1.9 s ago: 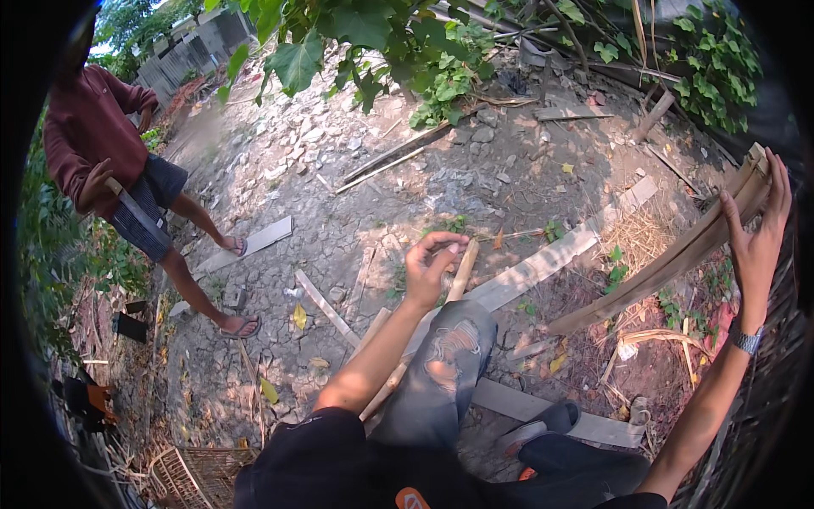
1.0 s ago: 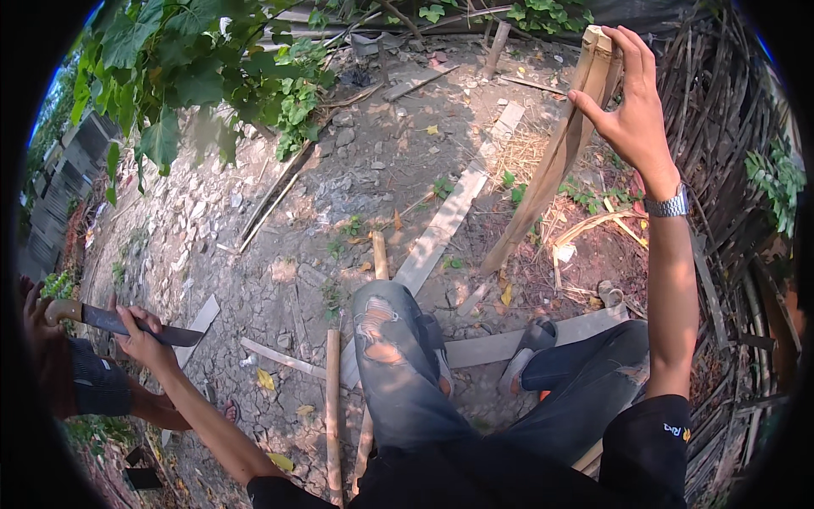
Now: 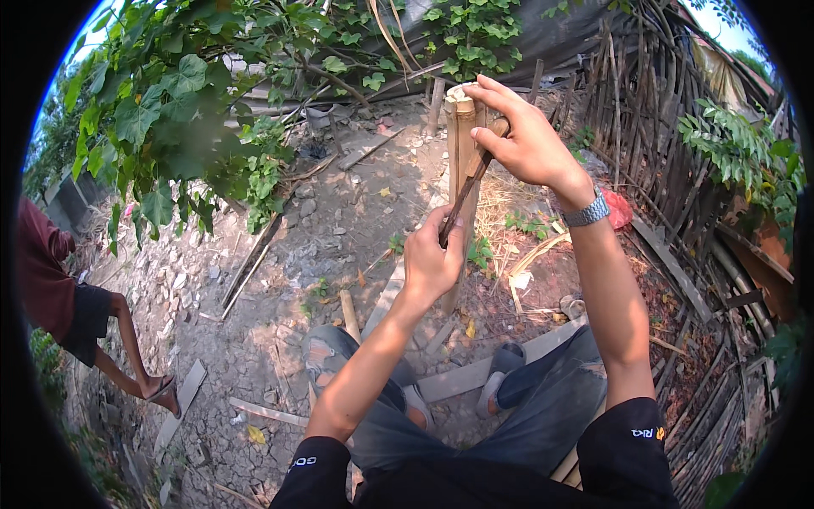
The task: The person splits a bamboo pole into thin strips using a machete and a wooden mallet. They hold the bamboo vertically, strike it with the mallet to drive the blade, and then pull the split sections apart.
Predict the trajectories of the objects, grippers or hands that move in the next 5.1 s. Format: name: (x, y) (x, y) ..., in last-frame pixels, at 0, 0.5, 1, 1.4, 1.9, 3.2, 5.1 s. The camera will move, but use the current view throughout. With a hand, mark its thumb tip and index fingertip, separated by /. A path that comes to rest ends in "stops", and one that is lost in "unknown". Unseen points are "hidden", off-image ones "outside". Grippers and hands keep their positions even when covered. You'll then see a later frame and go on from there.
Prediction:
long split bamboo pole: (463, 191) (455, 218) (412, 227) (391, 228) (427, 243) (466, 251) (516, 229)
machete with wooden handle: (469, 182) (489, 239) (532, 258) (492, 336) (602, 225) (524, 236) (584, 191)
left hand: (458, 222)/(454, 210) (475, 194)/(450, 154) (415, 186)/(395, 171) (393, 181)/(368, 164) (471, 225)/(427, 187) (498, 239)/(455, 181) (542, 217)/(503, 163)
right hand: (477, 131)/(470, 87) (499, 182)/(499, 108) (592, 234)/(604, 222) (511, 328)/(510, 322) (585, 297)/(568, 274) (573, 324)/(530, 341) (628, 252)/(609, 290)

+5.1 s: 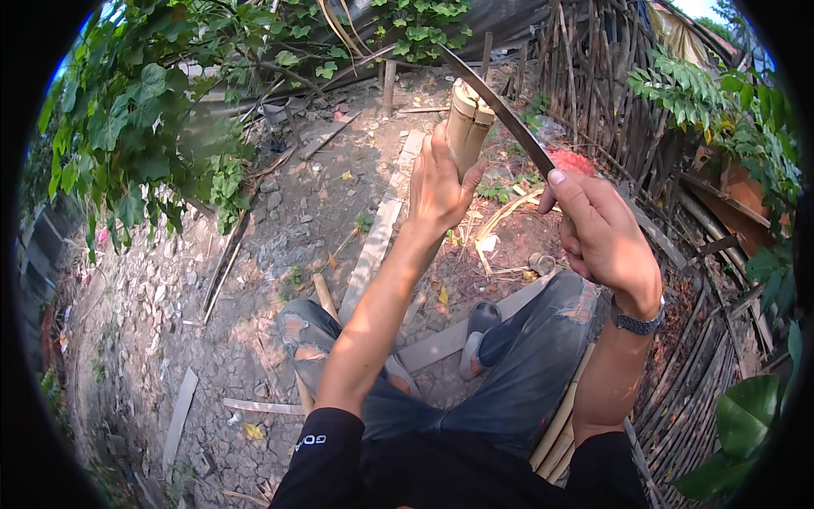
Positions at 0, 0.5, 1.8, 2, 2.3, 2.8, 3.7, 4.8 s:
long split bamboo pole: (455, 172) (454, 179) (410, 141) (403, 153) (392, 158) (392, 158) (354, 184) (340, 191)
machete with wooden handle: (521, 134) (525, 132) (447, 94) (424, 92) (410, 93) (370, 106) (324, 102) (309, 103)
left hand: (485, 163)/(442, 119) (488, 167)/(445, 121) (469, 166)/(416, 120) (453, 157)/(394, 113) (441, 153)/(396, 107) (380, 172)/(347, 127) (326, 162)/(305, 112) (304, 162)/(290, 116)
right hand: (560, 171)/(551, 213) (572, 176)/(565, 216) (454, 85)/(447, 125) (419, 90)/(413, 124) (389, 100)/(391, 138) (398, 83)/(409, 41) (355, 109)/(360, 77) (350, 110)/(355, 77)

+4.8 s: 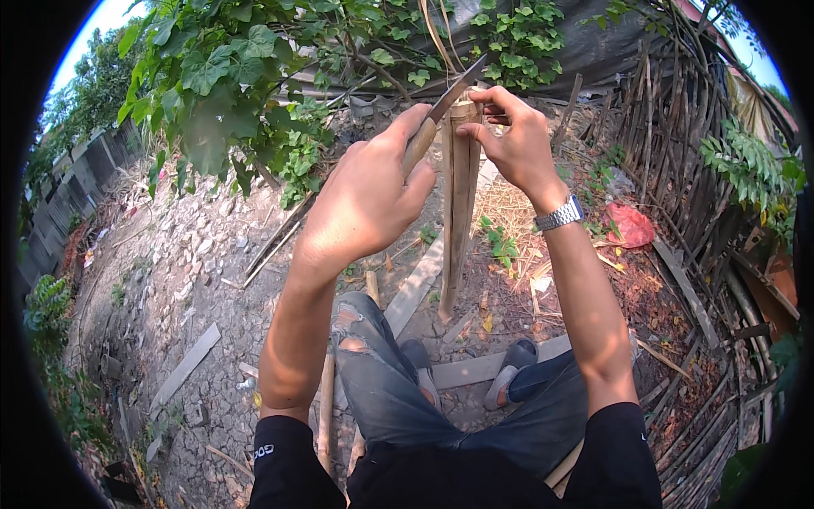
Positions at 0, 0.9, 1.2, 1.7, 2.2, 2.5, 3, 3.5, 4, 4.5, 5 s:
long split bamboo pole: (459, 204) (463, 197) (465, 197) (465, 185) (452, 166) (437, 167) (427, 182) (418, 184) (432, 184) (436, 187) (443, 184)
machete with wooden handle: (439, 111) (442, 103) (436, 101) (443, 102) (427, 109) (413, 119) (397, 125) (397, 123) (400, 118) (406, 118) (407, 117)
left hand: (425, 165)/(415, 117) (431, 154)/(417, 108) (418, 151)/(407, 108) (420, 167)/(419, 112) (406, 185)/(399, 128) (400, 202)/(383, 136) (377, 198)/(368, 134) (380, 201)/(368, 144) (384, 186)/(372, 126) (386, 185)/(382, 126) (392, 182)/(385, 126)
right hand: (465, 127)/(475, 98) (454, 125)/(473, 99) (458, 120)/(479, 98) (459, 116)/(478, 80) outside (452, 41)/(462, 50) (436, 80)/(436, 101) (434, 78)/(439, 102) (445, 79)/(448, 97) (451, 79)/(452, 99) (454, 79)/(459, 103)

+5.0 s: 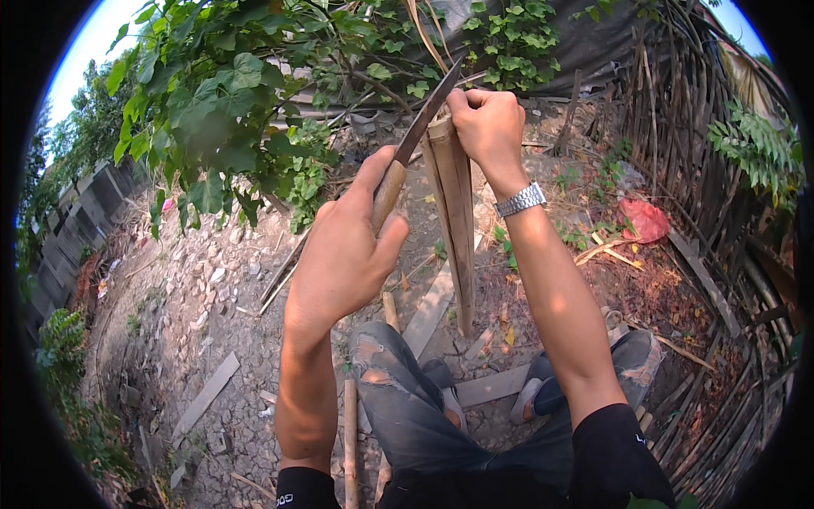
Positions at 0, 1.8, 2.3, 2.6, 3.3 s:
long split bamboo pole: (455, 219) (435, 218) (442, 221) stops
machete with wooden handle: (410, 143) (350, 93) (340, 112) (336, 110) (360, 101)
thick bamboo stick mallet: hidden (602, 470) (604, 465) (629, 427) (689, 339)
left hand: (399, 219)/(386, 156) (319, 116)/(318, 91) (340, 127)/(339, 96) stops
right hand: (456, 94)/(463, 119) (561, 503)/(585, 494) (563, 500)/(579, 499) (599, 453)/(621, 446) (640, 349)/(648, 340)

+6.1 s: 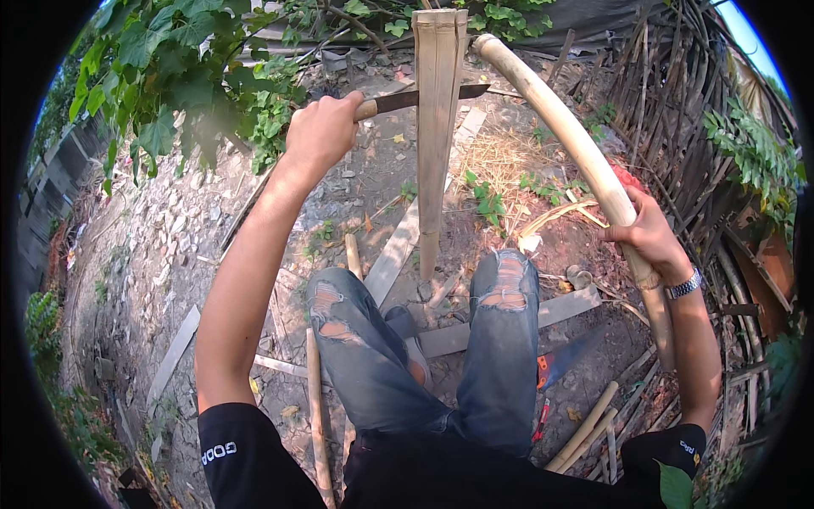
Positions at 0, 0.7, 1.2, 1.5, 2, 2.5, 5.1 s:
long split bamboo pole: (434, 146) (423, 139) (437, 162) (456, 152) (451, 155) (433, 154) (444, 153)
machete with wooden handle: (407, 99) (398, 115) (422, 116) (440, 138) (436, 141) (413, 159) (420, 210)
thick bamboo stick mallet: (600, 178) (559, 222) (588, 222) (604, 222) (619, 169) (729, 137) (688, 238)
left hand: (348, 121)/(351, 106) (354, 141)/(344, 135) (372, 142)/(368, 140) (412, 152)/(408, 155) (404, 159)/(403, 161) (377, 175)/(373, 175) (400, 230)/(393, 228)
right hand: (607, 231)/(610, 194) (576, 247)/(578, 217) unknown

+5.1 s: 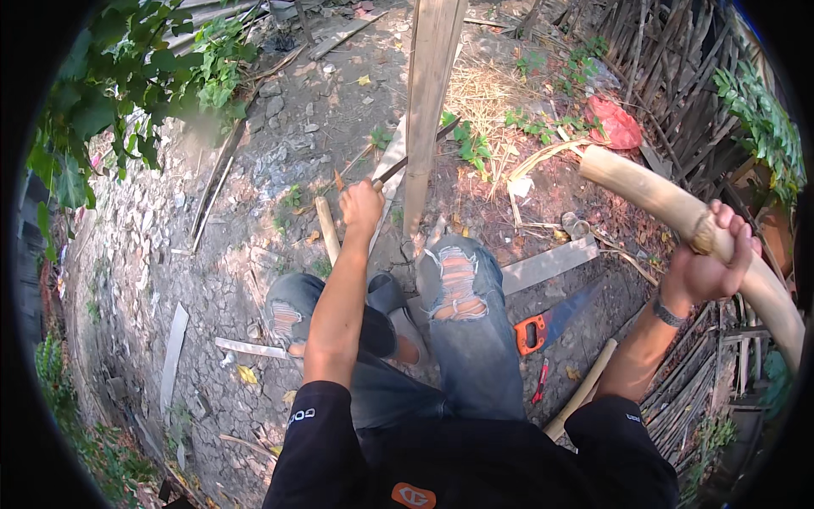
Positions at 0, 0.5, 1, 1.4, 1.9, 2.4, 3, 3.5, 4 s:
long split bamboo pole: (426, 95) (431, 92) (434, 98) (448, 111) (465, 104) (444, 84) (455, 81) (462, 90) (441, 69)
machete with wooden handle: (402, 164) (402, 169) (407, 169) (417, 171) (418, 176) (407, 178) (408, 187) (411, 193) (405, 199)
thick bamboo stick mallet: (725, 244) (521, 273) (677, 191) (508, 250) (715, 231) (723, 172) (704, 161) (571, 183) (494, 244)
left hand: (380, 190)/(372, 188) (386, 194)/(373, 189) (381, 195)/(368, 193) (387, 193)/(377, 192) (399, 195)/(390, 195) (378, 197)/(370, 196) (384, 198)/(373, 199) (392, 205)/(380, 208) (383, 214)/(373, 217)
right hand: (647, 242)/(647, 228) (536, 322)/(519, 309) (621, 245)/(629, 238) (529, 285)/(531, 283) (686, 215)/(685, 218) (760, 177)/(756, 175) (689, 154)/(691, 152) (558, 234)/(559, 227) (500, 278)/(498, 274)

